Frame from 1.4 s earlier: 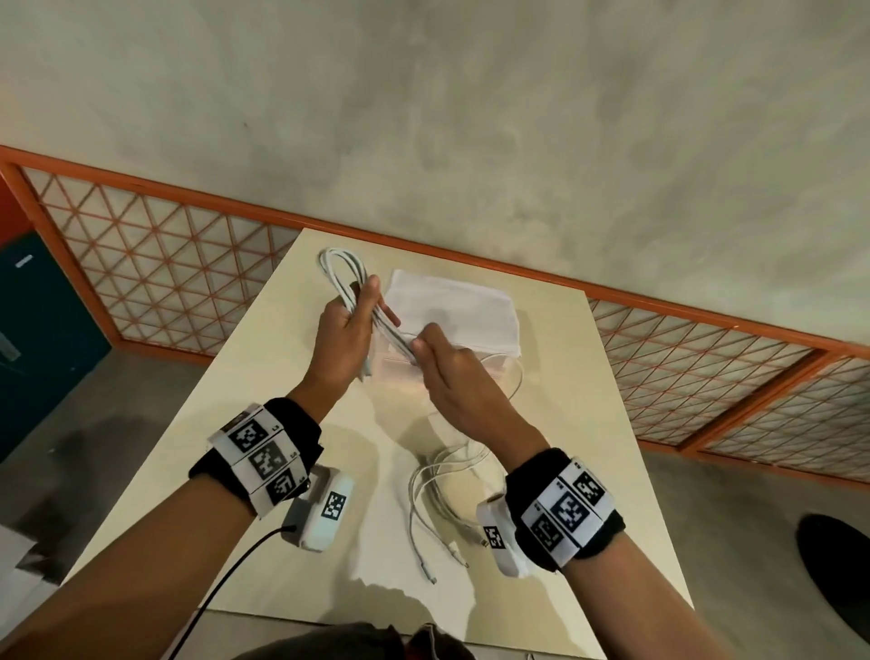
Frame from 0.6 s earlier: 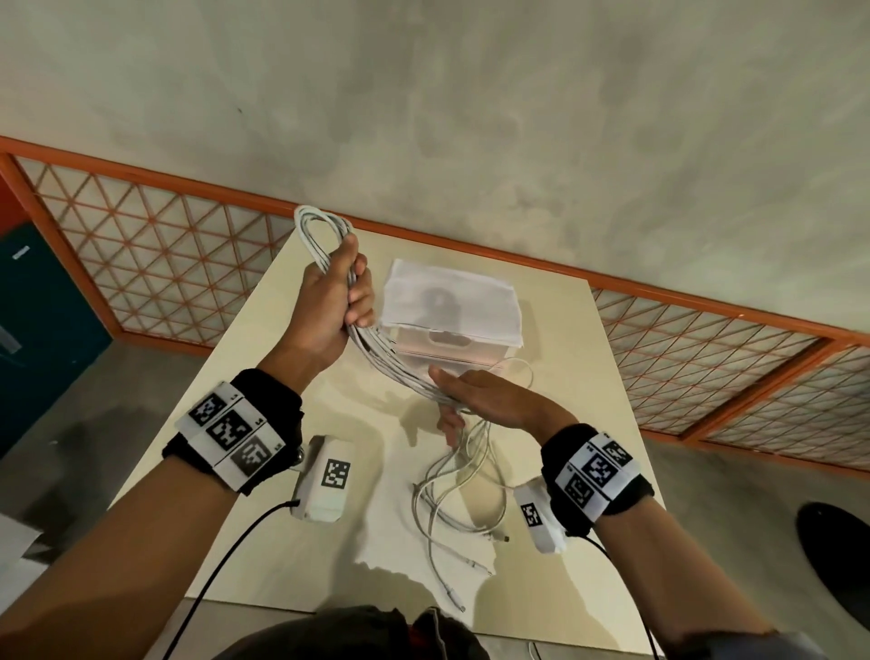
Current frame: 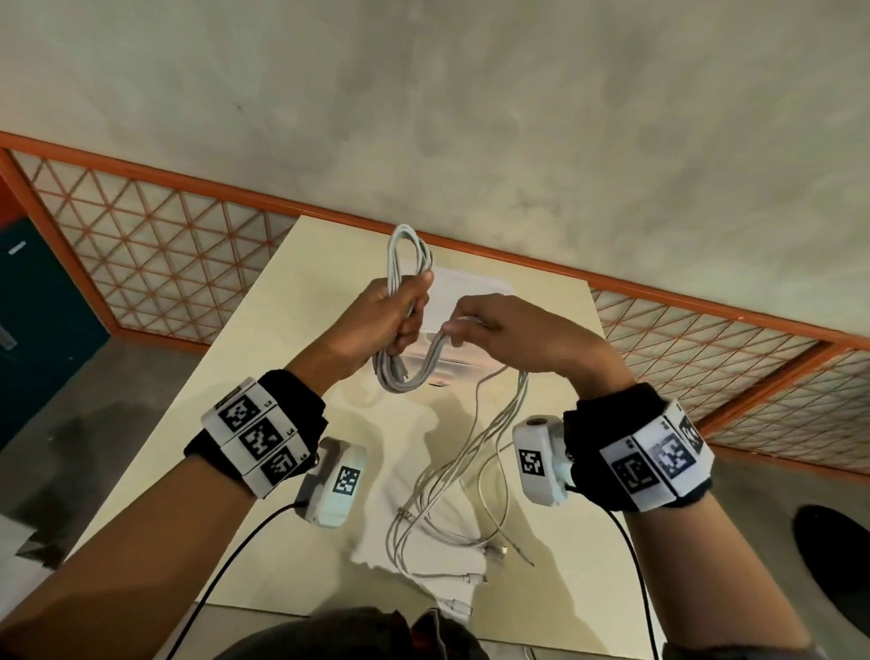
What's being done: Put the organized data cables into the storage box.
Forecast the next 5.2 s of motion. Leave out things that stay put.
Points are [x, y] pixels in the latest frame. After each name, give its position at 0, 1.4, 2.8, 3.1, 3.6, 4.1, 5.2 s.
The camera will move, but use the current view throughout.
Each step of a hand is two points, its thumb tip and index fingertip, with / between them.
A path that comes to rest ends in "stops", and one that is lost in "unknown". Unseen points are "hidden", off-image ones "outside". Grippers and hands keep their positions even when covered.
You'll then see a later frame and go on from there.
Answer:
bundle of white data cables: [405, 347] [426, 370] [415, 330] [410, 335] [439, 378] [443, 378] [374, 298]
left hand: [434, 270]/[420, 312] [445, 311]/[442, 385] [446, 306]/[450, 329] [441, 303]/[458, 325] [486, 369]/[473, 397] [495, 365]/[495, 396] [379, 252]/[391, 281]
right hand: [440, 320]/[449, 338] [454, 298]/[458, 268] [458, 291]/[428, 335] [440, 305]/[409, 317] [478, 271]/[441, 296] [447, 292]/[457, 277] [399, 358]/[410, 365]

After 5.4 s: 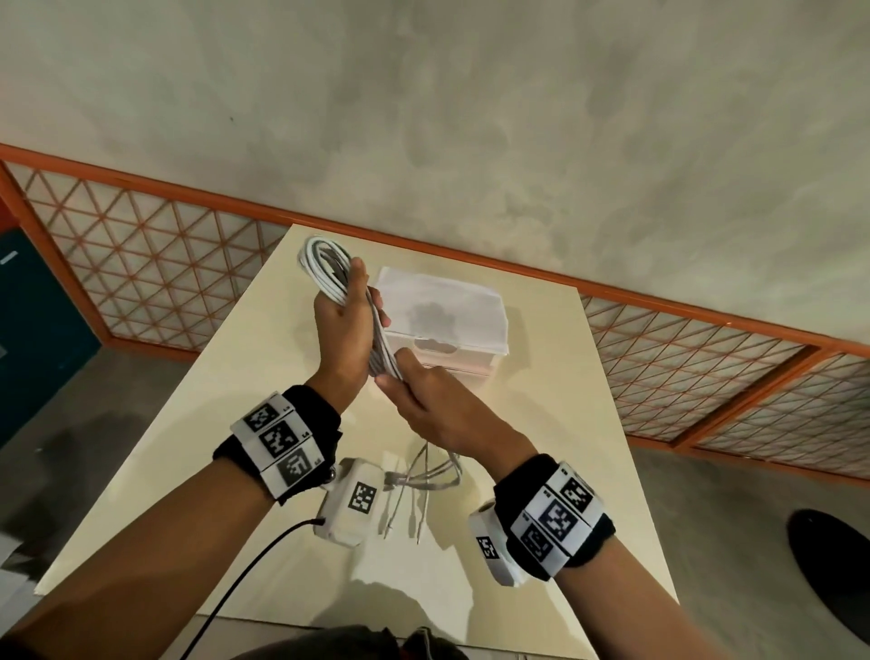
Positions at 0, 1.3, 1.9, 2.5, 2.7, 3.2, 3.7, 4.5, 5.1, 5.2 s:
bundle of white data cables: [356, 308] [393, 321] [404, 342] [403, 369] [409, 385] [414, 388] [407, 383] [401, 363] stops
left hand: [356, 258]/[373, 287] [418, 283]/[421, 309] [428, 313]/[445, 341] [442, 342]/[435, 373] [445, 335]/[438, 387] [423, 322]/[441, 401] [434, 353]/[438, 391] [422, 325]/[435, 335] [434, 360]/[445, 348] [435, 356]/[441, 351]
right hand: [377, 377]/[401, 382] [425, 328]/[433, 317] [418, 354]/[430, 344] [440, 323]/[472, 373] [429, 327]/[435, 365] [421, 320]/[451, 314] [451, 303]/[472, 324] [429, 322]/[436, 324] [418, 324]/[428, 323] [418, 313]/[432, 321]

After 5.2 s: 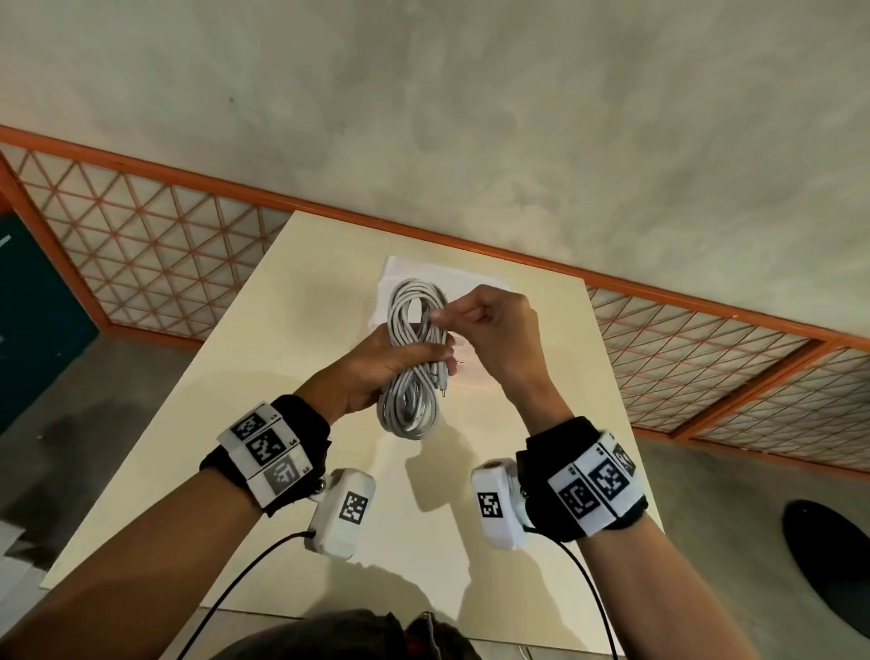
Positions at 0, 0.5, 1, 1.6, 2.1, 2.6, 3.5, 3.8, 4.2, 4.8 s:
bundle of white data cables: [413, 359] [429, 348] [430, 358] [423, 368] [418, 371] [428, 399] [424, 410] [441, 420] [483, 430] [508, 418]
left hand: [450, 351]/[456, 346] [469, 335]/[469, 338] [461, 345]/[462, 348] [433, 291]/[429, 292] [433, 294]/[420, 310] [436, 312]/[422, 320] [453, 344]/[431, 338] [457, 350]/[444, 346] [417, 352]/[429, 367] [415, 374]/[436, 390]
right hand: [433, 306]/[447, 315] [426, 334]/[391, 367] [401, 388]/[410, 393] [396, 394]/[413, 397] [403, 399]/[416, 408] [404, 424]/[418, 438] [388, 425]/[401, 439] [413, 418]/[433, 447] [457, 436]/[479, 454] [484, 422]/[491, 426]

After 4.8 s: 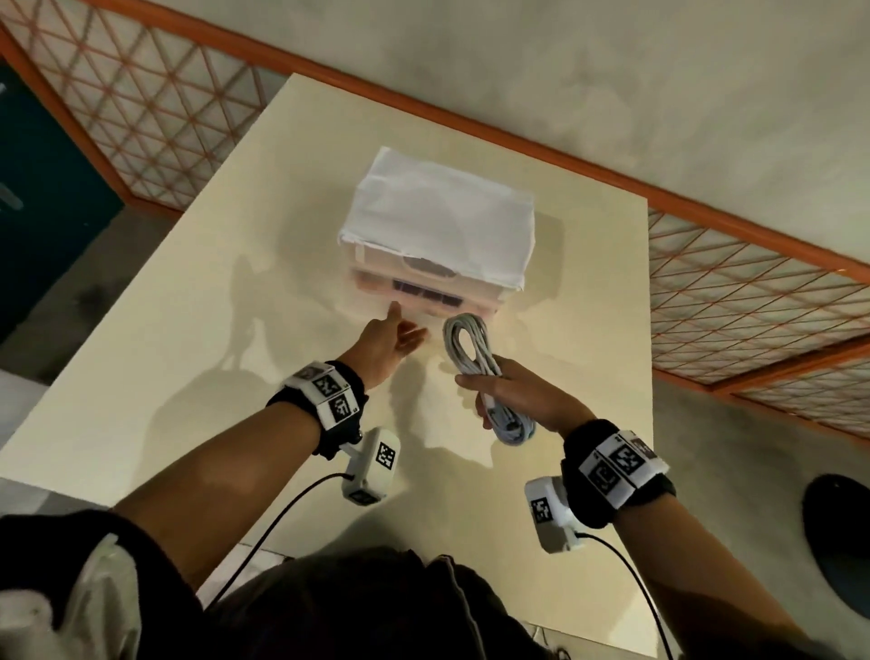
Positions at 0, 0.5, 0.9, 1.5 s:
bundle of white data cables: [487, 378] [421, 330] [426, 322] [419, 296]
clear plastic storage box drawer: [415, 309] [384, 328] [387, 324] [384, 319]
left hand: [394, 305]/[417, 326] [378, 338]/[393, 349] stops
right hand: [456, 378]/[464, 384] [397, 348]/[413, 348] [401, 325]/[412, 333] [397, 296]/[437, 293]

